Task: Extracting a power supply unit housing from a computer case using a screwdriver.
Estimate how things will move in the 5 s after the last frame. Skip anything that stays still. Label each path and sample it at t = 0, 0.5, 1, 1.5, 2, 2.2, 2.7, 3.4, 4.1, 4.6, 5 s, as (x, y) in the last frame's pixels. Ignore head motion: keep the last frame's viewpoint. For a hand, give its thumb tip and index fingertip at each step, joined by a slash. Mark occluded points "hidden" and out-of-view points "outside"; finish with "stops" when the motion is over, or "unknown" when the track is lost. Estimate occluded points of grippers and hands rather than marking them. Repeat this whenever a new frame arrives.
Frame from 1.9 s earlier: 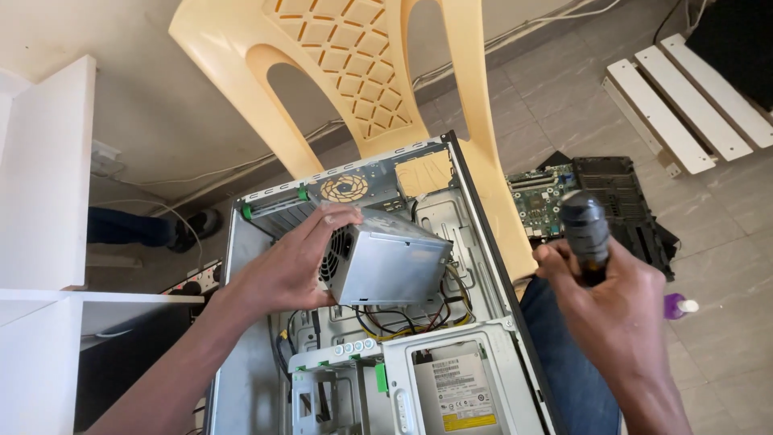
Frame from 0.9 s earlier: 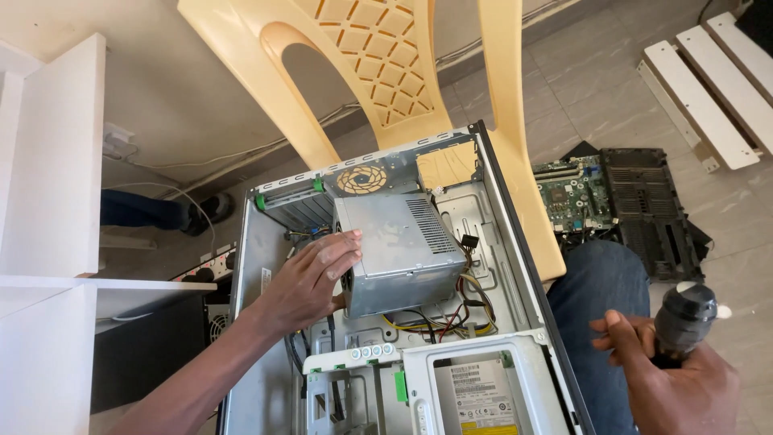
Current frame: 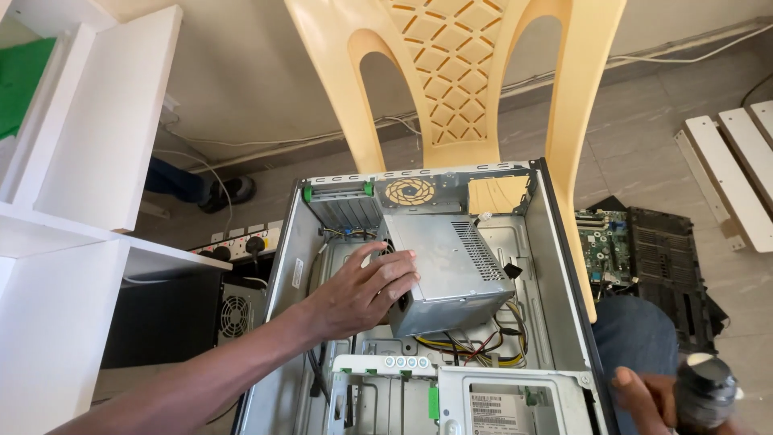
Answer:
silver power supply unit: (444, 272) (411, 279) (398, 291) (375, 294) (354, 290) (356, 282) (353, 278) (352, 272) (343, 269) (337, 276) (362, 270)
black-handled screwdriver: (703, 395) (472, 249) (442, 237) (427, 246) (405, 233) (374, 241) (349, 249) (347, 245) (369, 264) (397, 284) (316, 273)
left hand: (401, 288)/(416, 277) (377, 309)/(402, 239) (387, 314)/(411, 262) (380, 303)/(400, 264) (373, 325)/(356, 236) (382, 307)/(365, 234) (386, 302)/(365, 242) (380, 303)/(398, 272) (379, 300)/(402, 291) (377, 302)/(402, 297) (386, 296)/(409, 286)
right hand: (619, 368)/(628, 396) (441, 302)/(494, 295) (418, 299)/(467, 281) (405, 284)/(453, 279) (398, 222)/(394, 195) (359, 219)/(390, 214) (338, 231)/(371, 222) (333, 229)/(371, 220) (373, 249)/(391, 240) (415, 266)/(417, 280) (332, 240)/(338, 238)

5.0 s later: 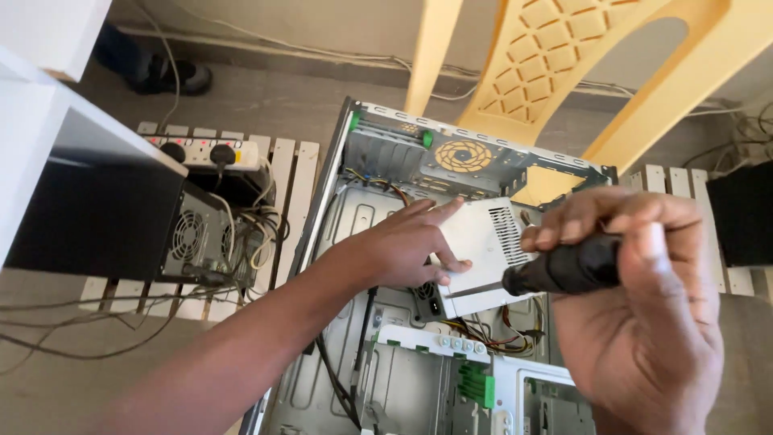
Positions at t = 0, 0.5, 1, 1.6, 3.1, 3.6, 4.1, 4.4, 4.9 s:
silver power supply unit: (481, 255) (478, 290) stops
black-handled screwdriver: (550, 273) (578, 312) (574, 277) (619, 314) (506, 281) (536, 306) (540, 273) (521, 263) (528, 254)
left hand: (446, 279)/(469, 272) (513, 310)/(521, 311) (505, 304)/(509, 292) (474, 309)/(507, 265) (464, 277)/(455, 210) (495, 310)/(540, 259) (516, 294)/(504, 306) (540, 315)/(531, 263) (548, 317)/(501, 268)
right hand: (638, 244)/(619, 238) (657, 247)/(640, 292) (683, 210)/(640, 248) (616, 263)/(587, 315) (538, 288)/(532, 293) (582, 284)/(608, 315) (509, 304)/(526, 281) (599, 285)/(547, 267) (510, 253)/(596, 264)

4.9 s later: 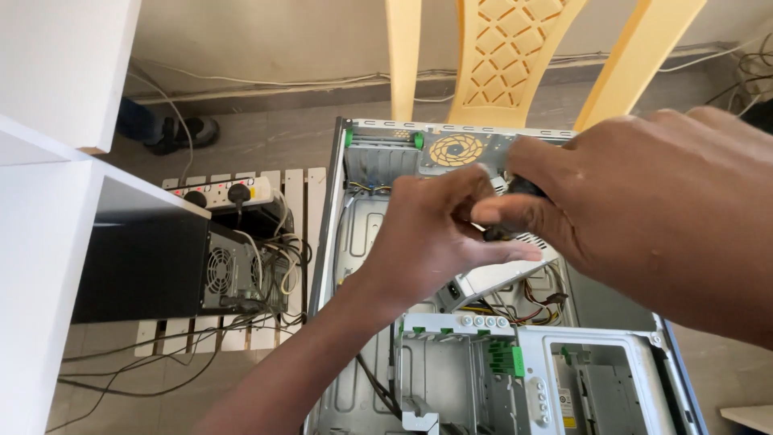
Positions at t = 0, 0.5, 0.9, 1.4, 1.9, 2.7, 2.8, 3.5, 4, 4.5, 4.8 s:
black-handled screwdriver: (508, 209) (513, 205) (512, 225) (528, 233) (614, 58) (469, 131) (467, 134) (462, 150) (432, 163) (469, 146) (443, 155)
left hand: (536, 261)/(484, 225) (535, 271)/(496, 226) (527, 300)/(513, 235) (461, 281)/(460, 280) (412, 181)/(418, 182) (406, 193)/(406, 208) (396, 197)/(411, 212) (418, 212)/(421, 215) stops
right hand: (493, 212)/(573, 207) (516, 209)/(529, 174) (510, 231)/(500, 208) (627, 211)/(536, 238) (662, 31)/(640, 8) (488, 114)/(472, 110) (489, 114)/(472, 111) (445, 118)/(504, 128) (429, 167)/(442, 149) (490, 129)/(501, 120) (461, 121)/(445, 146)

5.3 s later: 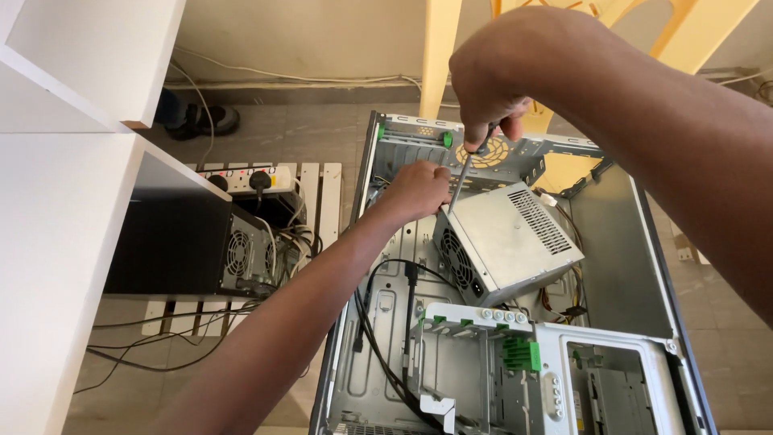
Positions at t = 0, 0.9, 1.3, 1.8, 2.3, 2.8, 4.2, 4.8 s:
black-handled screwdriver: (475, 147) (463, 158) (470, 156) (475, 124) (455, 122) (474, 109) (483, 108) (475, 111)
left hand: (448, 168)/(445, 197) (455, 168)/(455, 148) (476, 157)/(443, 149) (431, 204)/(442, 188) (427, 202)/(433, 188) (430, 199)/(436, 187) (510, 126)/(450, 105) (510, 140)/(467, 107)
right hand: (473, 151)/(509, 134) (451, 139)/(452, 130) (470, 3)/(451, 45) (498, 10)/(491, 66) (438, 47)/(451, 65) (498, 19)/(479, 55) (487, 70)/(481, 92) (506, 81)/(505, 107)

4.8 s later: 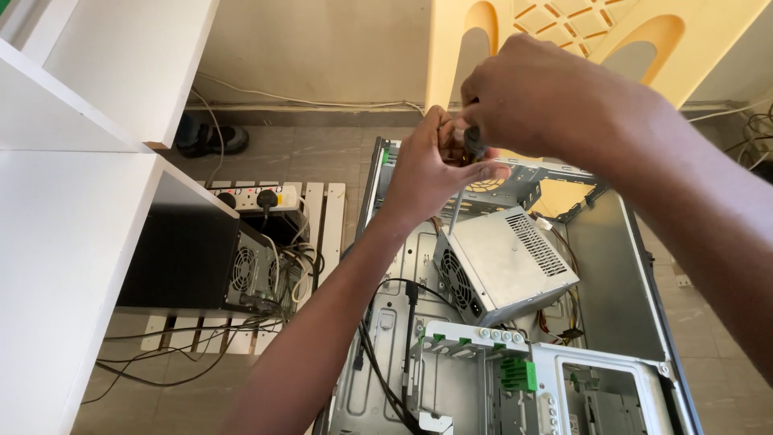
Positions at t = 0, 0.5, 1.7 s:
left hand: (506, 170)/(467, 138) (505, 174)/(432, 160) (477, 173)/(451, 153)
right hand: (501, 117)/(501, 140) (486, 115)/(525, 133) (502, 104)/(453, 151)

